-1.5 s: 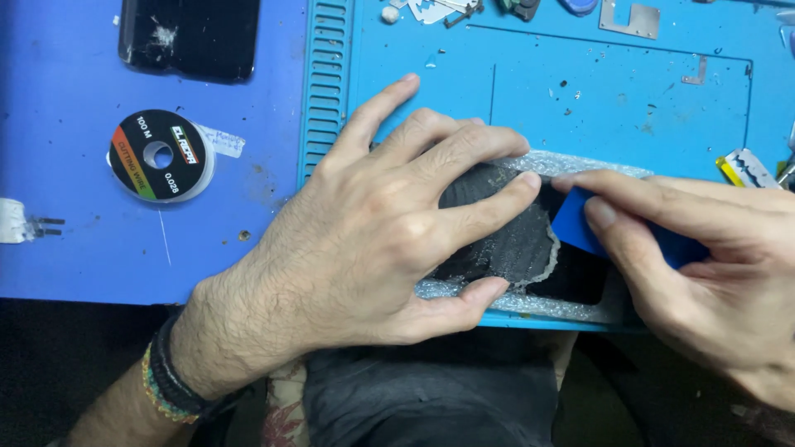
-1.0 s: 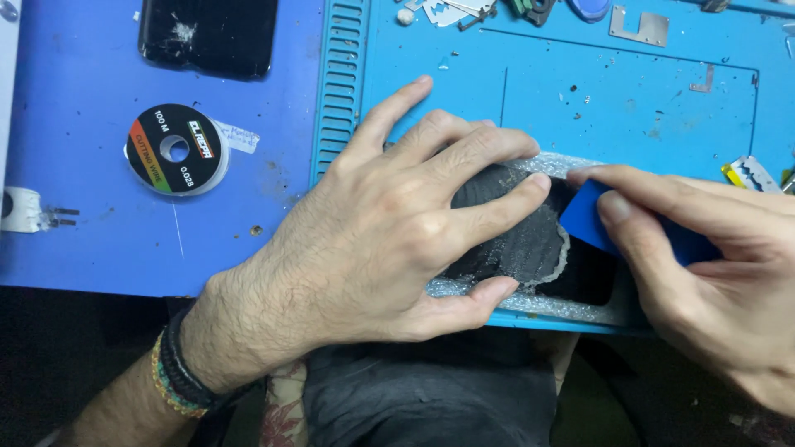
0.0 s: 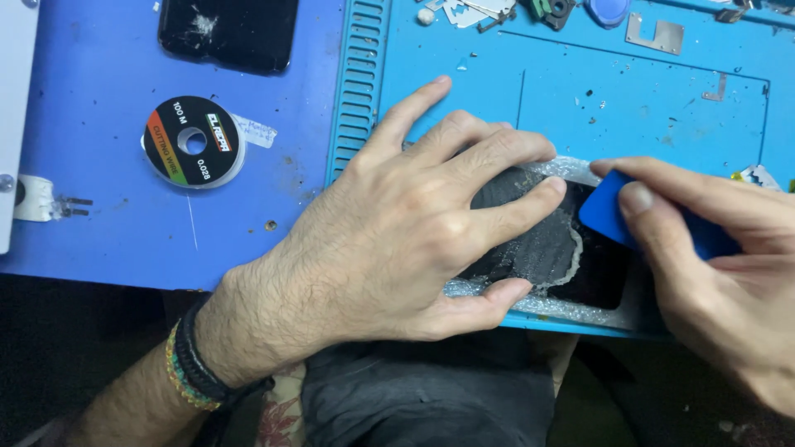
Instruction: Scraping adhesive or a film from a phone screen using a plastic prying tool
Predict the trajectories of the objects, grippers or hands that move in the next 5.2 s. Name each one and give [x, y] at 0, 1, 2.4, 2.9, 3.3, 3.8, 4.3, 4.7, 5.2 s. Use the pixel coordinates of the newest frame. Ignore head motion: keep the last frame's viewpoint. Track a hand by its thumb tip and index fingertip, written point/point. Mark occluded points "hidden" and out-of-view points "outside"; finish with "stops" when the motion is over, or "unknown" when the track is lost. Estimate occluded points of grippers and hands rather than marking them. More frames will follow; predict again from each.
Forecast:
blue plastic prying tool: [658, 220] [646, 220] stops
left hand: [524, 288]/[553, 190] [525, 291]/[556, 193] [525, 290]/[559, 191] [526, 288]/[562, 189] stops
right hand: [634, 187]/[607, 163] [617, 181]/[594, 162] [615, 182]/[593, 168] [612, 181]/[585, 164] [610, 183]/[596, 165] [611, 185]/[595, 167] [619, 180]/[597, 169] [609, 187]/[593, 168] [613, 180]/[600, 165]

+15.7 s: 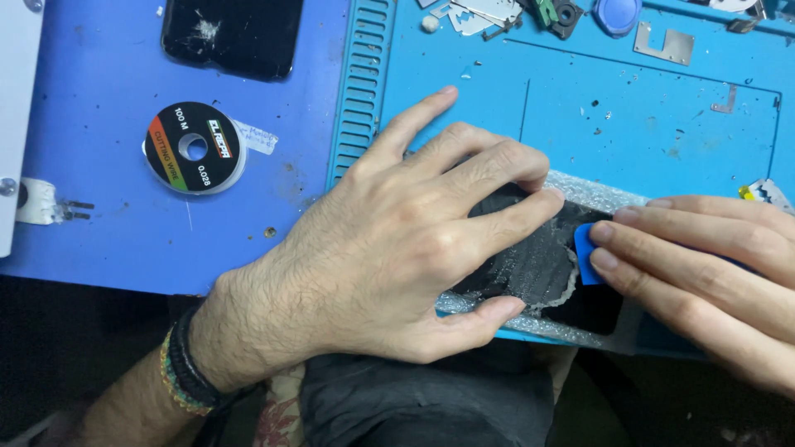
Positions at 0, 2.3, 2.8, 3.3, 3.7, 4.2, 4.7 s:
blue plastic prying tool: hidden hidden hidden [635, 210] [615, 231] [631, 222] [735, 222]
left hand: [521, 306]/[548, 205] [511, 301]/[534, 197] [509, 301]/[532, 197] [509, 302]/[532, 202] [506, 306]/[530, 207] [510, 311]/[536, 213] [514, 314]/[540, 217]

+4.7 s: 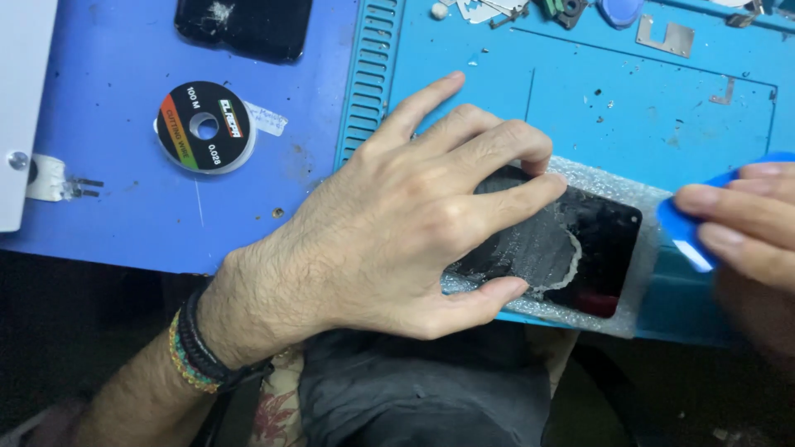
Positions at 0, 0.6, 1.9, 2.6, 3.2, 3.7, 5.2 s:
blue plastic prying tool: [733, 207] [675, 256] [667, 257] [669, 258] [680, 262] [691, 279] [673, 270]
left hand: [520, 289]/[547, 191] [537, 289]/[577, 183] [549, 295]/[576, 186] [552, 296]/[581, 184] [557, 296]/[582, 185] [603, 287]/[609, 176] [603, 289]/[604, 183]
right hand: [729, 281]/[717, 230] [632, 244]/[657, 206] [622, 229]/[635, 214] [626, 226]/[627, 217] [637, 219]/[636, 203] [662, 257]/[676, 233] [646, 227]/[645, 212]

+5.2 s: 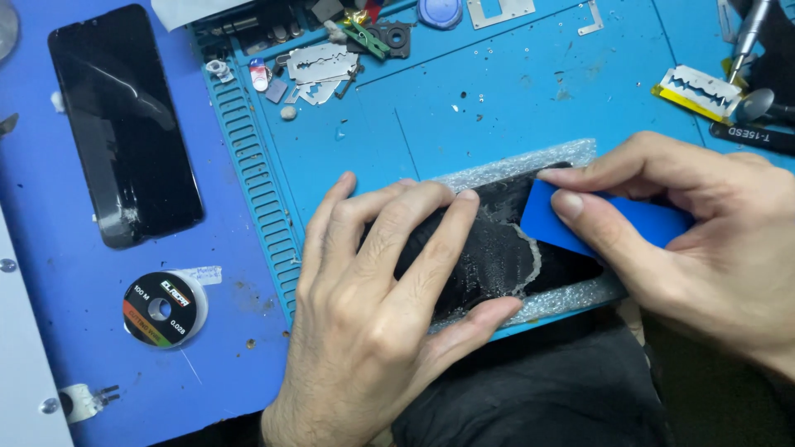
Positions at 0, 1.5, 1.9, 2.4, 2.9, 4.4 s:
blue plastic prying tool: [605, 223] [620, 225] [627, 221] [606, 231] [608, 220] [606, 237]
right hand: [558, 195]/[554, 178] [572, 200]/[570, 182] [580, 190]/[581, 179] [559, 205]/[554, 193] [565, 193]/[563, 179] [560, 204]/[562, 192]

